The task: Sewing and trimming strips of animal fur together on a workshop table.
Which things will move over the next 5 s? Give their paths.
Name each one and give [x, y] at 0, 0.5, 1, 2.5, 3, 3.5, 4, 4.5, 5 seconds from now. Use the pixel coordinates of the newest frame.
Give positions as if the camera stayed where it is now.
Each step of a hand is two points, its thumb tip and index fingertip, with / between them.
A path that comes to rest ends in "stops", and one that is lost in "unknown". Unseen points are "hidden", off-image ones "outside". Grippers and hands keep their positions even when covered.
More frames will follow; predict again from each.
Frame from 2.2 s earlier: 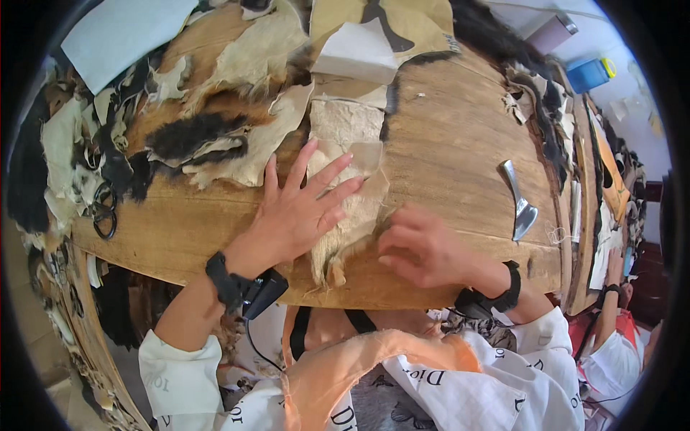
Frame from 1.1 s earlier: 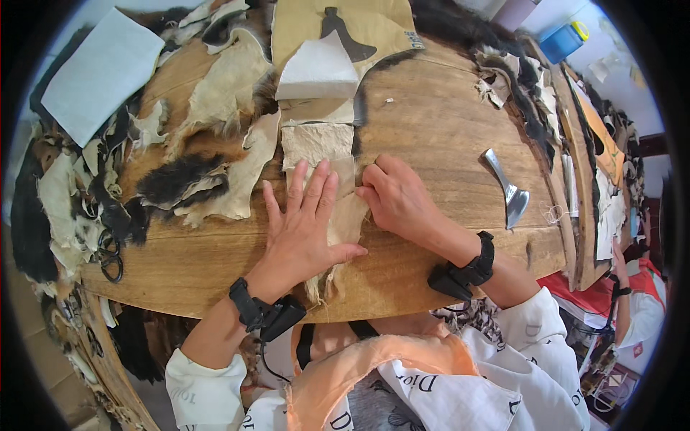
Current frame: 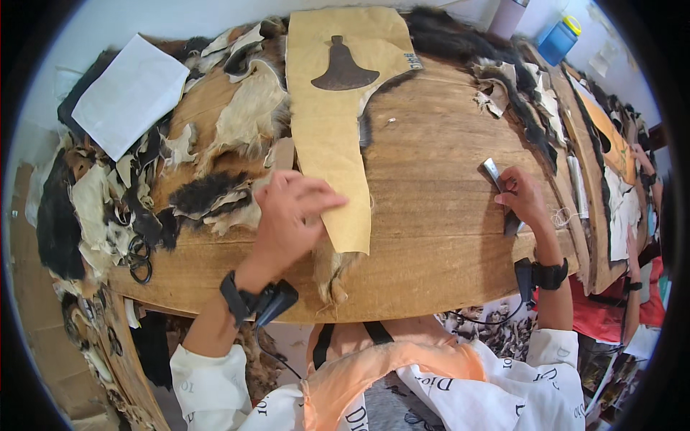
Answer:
silver fan-bladed fur knife: [505, 197] [509, 196] [463, 198] [334, 218] [341, 217] [345, 236] [344, 233] [397, 188] [346, 225]
yellow paper pattern: [330, 121] [325, 136] [324, 142] [334, 117] [337, 115] [340, 123] [336, 127] [324, 141] [320, 134]
tan fur piece, skin side up: [335, 263] [335, 263] [335, 263] [346, 260] [338, 260] [335, 278] [337, 276] [341, 270] [333, 259]
small orange-brown fur offcut: hidden hidden hidden hidden hidden [364, 226] [441, 156] stops
left hand: [326, 217]/[341, 197] [322, 259]/[334, 243] [321, 251]/[330, 237] [348, 219]/[350, 217] [355, 214]/[351, 214] [361, 236]/[349, 238] [357, 244]/[352, 233] [335, 241]/[350, 234] [300, 245]/[304, 239]
right hand: [498, 199]/[505, 180] [505, 191]/[506, 178] [454, 193]/[454, 182] [374, 206]/[379, 204] [372, 208]/[374, 207] [387, 220]/[384, 220] [337, 235]/[339, 206] [394, 131]/[376, 146] [341, 215]/[329, 215]

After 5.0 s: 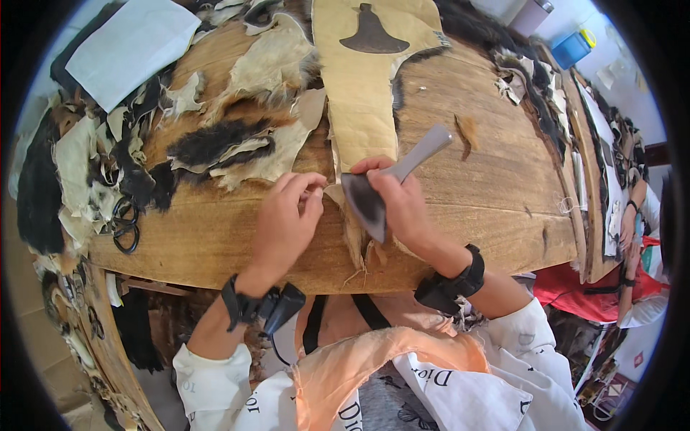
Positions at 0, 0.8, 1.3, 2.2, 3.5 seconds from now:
silver fan-bladed fur knife: [388, 181] [375, 190] [390, 186] [364, 188] [455, 133]
yellow paper pattern: [359, 86] [359, 91] [359, 91] [366, 92] [379, 97]
tan fur piece, skin side up: [354, 224] [348, 225] [358, 237] [357, 242] [381, 229]
small pale hide sliver: hidden [330, 194] [259, 206] [238, 199] [238, 199]
left hand: [323, 205]/[327, 199] [321, 190]/[319, 188] [268, 199]/[265, 201] [344, 248]/[338, 259] [373, 238]/[368, 191]
right hand: [373, 175]/[356, 175] [354, 183]/[350, 184] [377, 171]/[358, 179] [353, 217]/[346, 221] [440, 144]/[437, 135]

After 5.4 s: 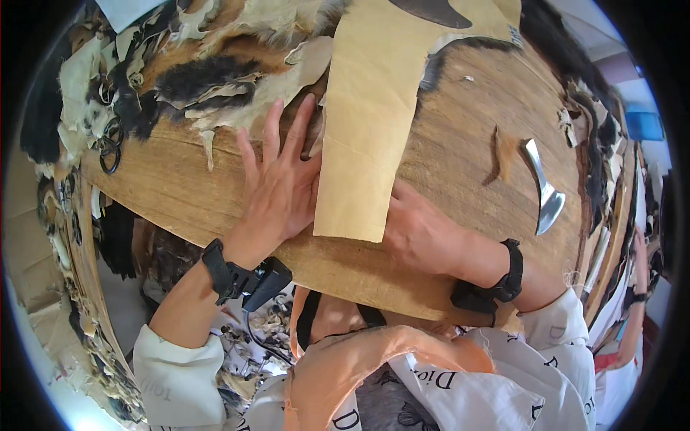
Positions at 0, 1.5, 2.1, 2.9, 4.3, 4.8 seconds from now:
yellow paper pattern: [372, 92] [372, 92] [372, 92] [386, 45] [379, 59] [381, 64]
tan fur piece, skin side up: [317, 192] [328, 178] [315, 195] [337, 209] [350, 220] [350, 219]
left hand: [326, 176]/[338, 139] [305, 219]/[317, 215] [272, 215]/[281, 214] [320, 189]/[368, 181] [322, 212]/[347, 192] [326, 216]/[349, 194]
right hand: [378, 236]/[337, 205] [337, 190]/[350, 137] [339, 195]/[345, 141] [395, 203]/[398, 166] [368, 236]/[374, 221] [366, 237]/[367, 224]

